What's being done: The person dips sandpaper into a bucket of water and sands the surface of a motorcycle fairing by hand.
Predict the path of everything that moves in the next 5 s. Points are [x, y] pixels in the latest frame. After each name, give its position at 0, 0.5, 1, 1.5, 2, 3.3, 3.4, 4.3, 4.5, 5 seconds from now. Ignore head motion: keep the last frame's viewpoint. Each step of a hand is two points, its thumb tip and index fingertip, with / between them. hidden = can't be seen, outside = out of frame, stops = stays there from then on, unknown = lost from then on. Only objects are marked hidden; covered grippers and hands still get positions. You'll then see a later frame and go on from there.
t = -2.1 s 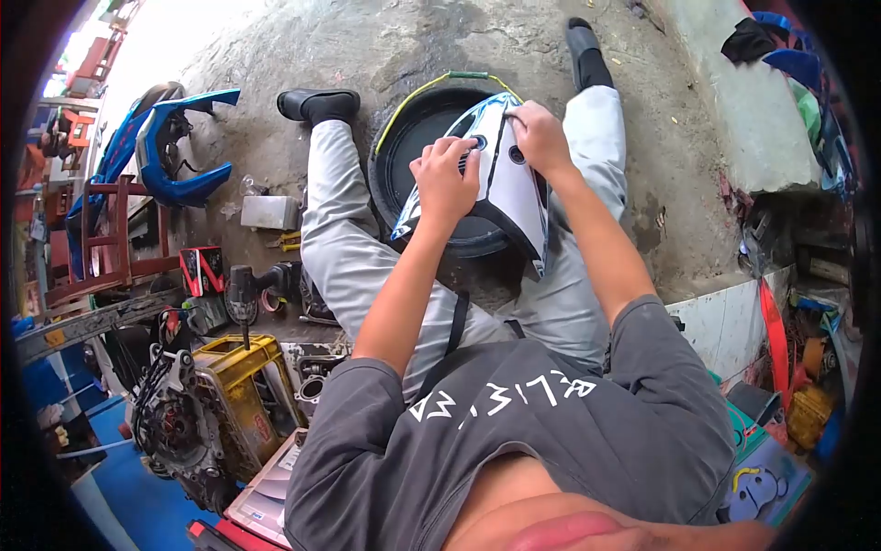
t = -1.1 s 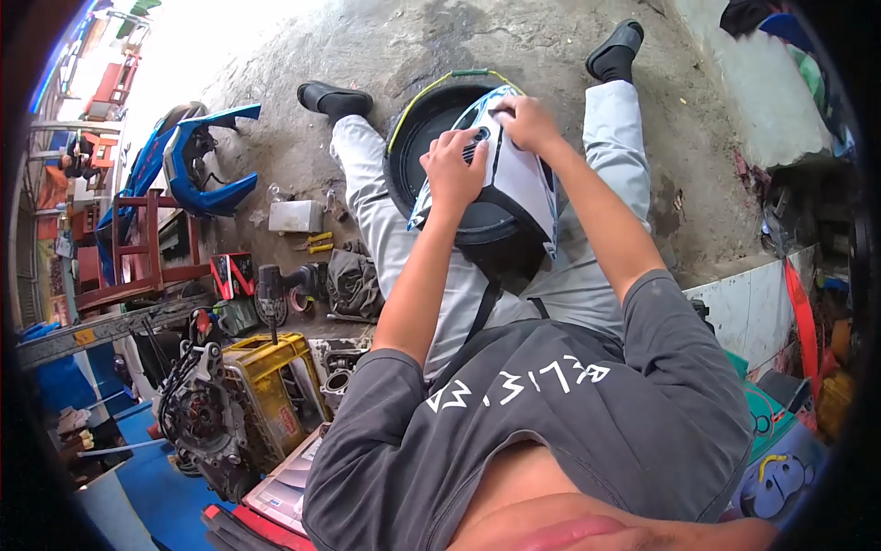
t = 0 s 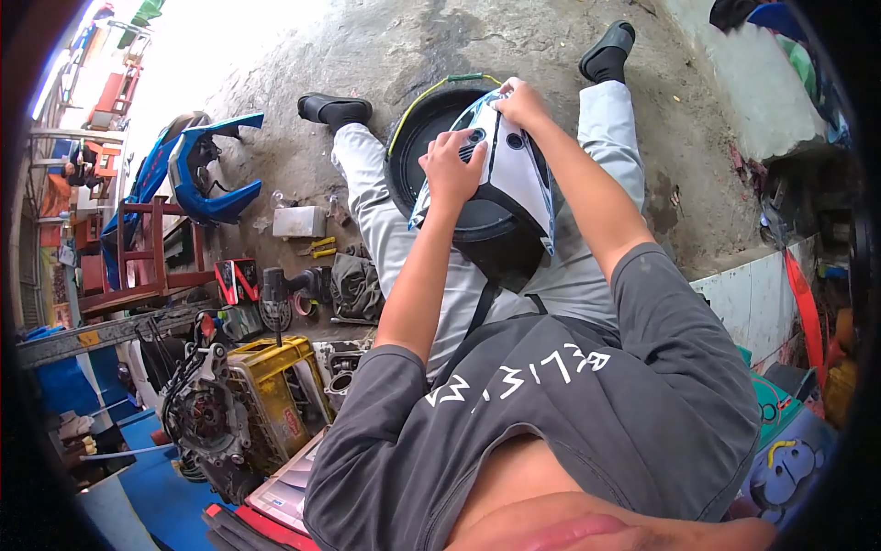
small piece of sandpaper: [498, 96] [493, 98] [492, 102] [498, 100] [492, 107] [484, 112] [493, 114] [497, 99] [490, 106] [485, 108]
right hand: [492, 108]/[500, 96] [489, 107]/[485, 94] [492, 105]/[488, 103] [496, 103]/[491, 102] [498, 118]/[489, 106] [483, 119]/[484, 108] [495, 126]/[492, 111] [498, 107]/[494, 96] [495, 106]/[489, 99] [492, 113]/[480, 107]

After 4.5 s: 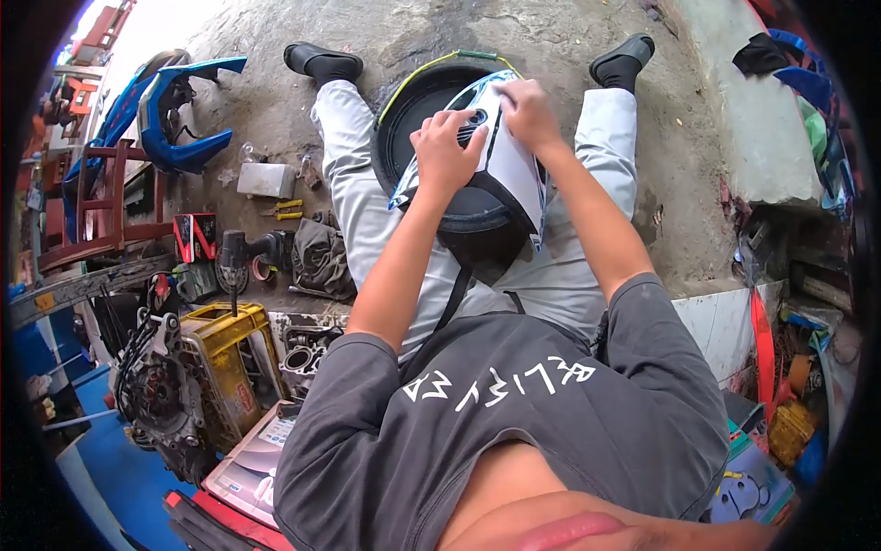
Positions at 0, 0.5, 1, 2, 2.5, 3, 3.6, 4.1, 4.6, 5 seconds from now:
white and blue motorcycle fairing: [493, 152] [491, 151] [493, 151] [490, 148] [494, 159] [494, 155] [476, 163] stops
small piece of sandpaper: [501, 91] [495, 93] [498, 90] [499, 88] [508, 106] [527, 124] [532, 144] [541, 151] [529, 117] [528, 114]
left hand: [484, 131]/[472, 115] [485, 130]/[473, 113] [486, 131]/[473, 114] [498, 165]/[475, 121] [499, 205]/[482, 131] [483, 165]/[467, 105] [460, 124]/[457, 96] [471, 122]/[470, 96] [498, 173]/[477, 113] [499, 172]/[478, 112]
right hand: [506, 93]/[501, 84] [502, 99]/[489, 90] [507, 98]/[492, 90] [506, 95]/[492, 88] [517, 112]/[502, 102] [532, 129]/[523, 119] [537, 154]/[528, 142] [542, 161]/[535, 149] [533, 121]/[526, 116] [532, 122]/[521, 114]

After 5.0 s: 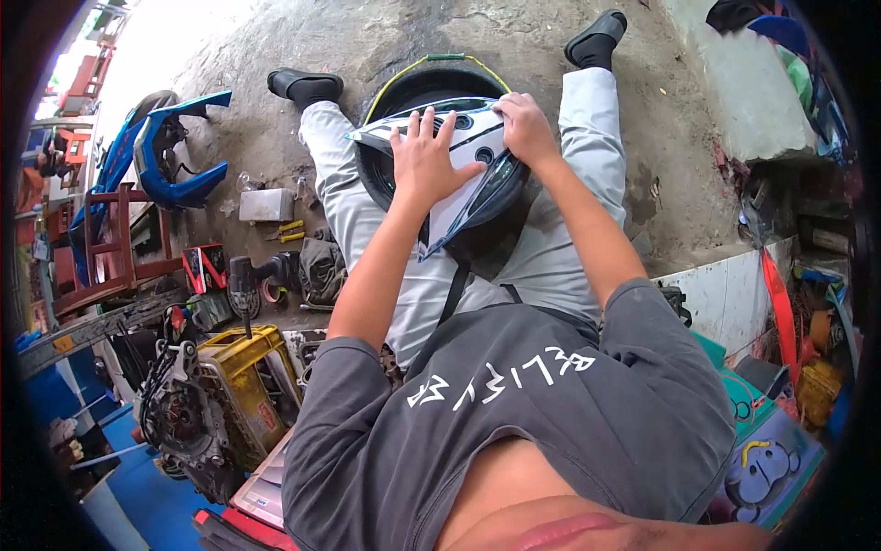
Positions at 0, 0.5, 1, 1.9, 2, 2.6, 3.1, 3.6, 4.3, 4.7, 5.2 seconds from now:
small piece of sandpaper: [501, 106] [505, 113] [506, 117] [505, 121] [509, 133] [503, 124] [498, 110] [497, 109] [501, 109] [505, 114] [501, 116]
left hand: [479, 167]/[451, 112] [478, 166]/[450, 112] [478, 167]/[452, 112] [480, 168]/[449, 112] [480, 167]/[448, 113] [460, 149]/[446, 116] stops
right hand: [505, 113]/[494, 107] [504, 123]/[497, 113] [485, 144]/[501, 111] [491, 143]/[498, 115] [498, 157]/[504, 129] [490, 149]/[496, 122] [482, 130]/[492, 103] [482, 122]/[492, 101] [481, 125]/[499, 101] [485, 128]/[502, 108] [490, 120]/[497, 105]

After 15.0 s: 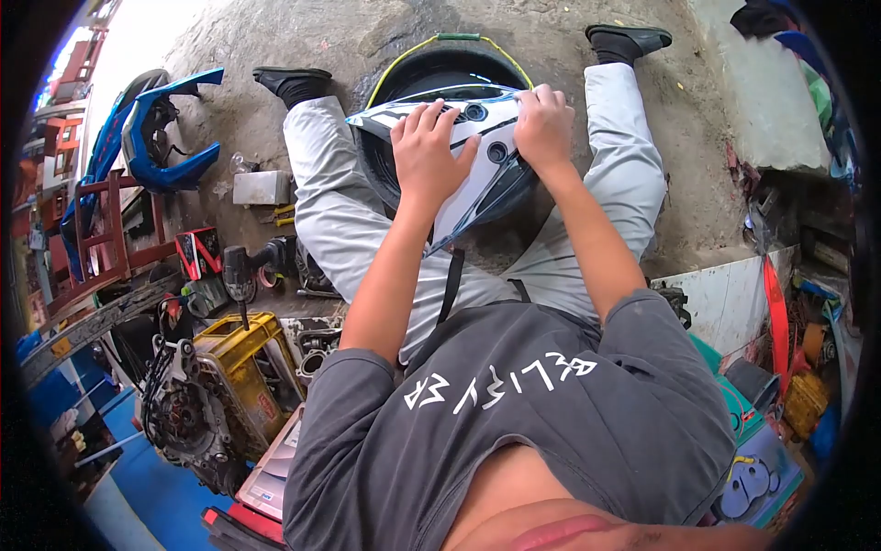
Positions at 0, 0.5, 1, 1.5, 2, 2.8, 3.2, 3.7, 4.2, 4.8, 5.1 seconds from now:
white and blue motorcycle fairing: [465, 149] [466, 149] [462, 155] [459, 148] [437, 151] [428, 128] [429, 147] [427, 146] [424, 146] [409, 126] [409, 126]
small piece of sandpaper: [524, 96] [527, 105] [528, 119] [526, 106] [498, 103] [496, 102] [495, 118] [494, 138] [495, 124] [496, 109] hidden
left hand: [475, 139]/[455, 110] [476, 141]/[457, 109] [469, 156]/[448, 117] [446, 157]/[438, 127] [440, 156]/[428, 122] [460, 156]/[445, 123] [440, 161]/[418, 126] unknown
right hand: [521, 106]/[518, 99] [523, 111]/[518, 103] [523, 127]/[517, 114] [523, 113]/[516, 102] [490, 113]/[495, 101] [487, 108]/[486, 99] [492, 127]/[498, 112] [486, 127]/[479, 116] [495, 135]/[501, 130] [495, 110]/[489, 98] [494, 118]/[501, 104]

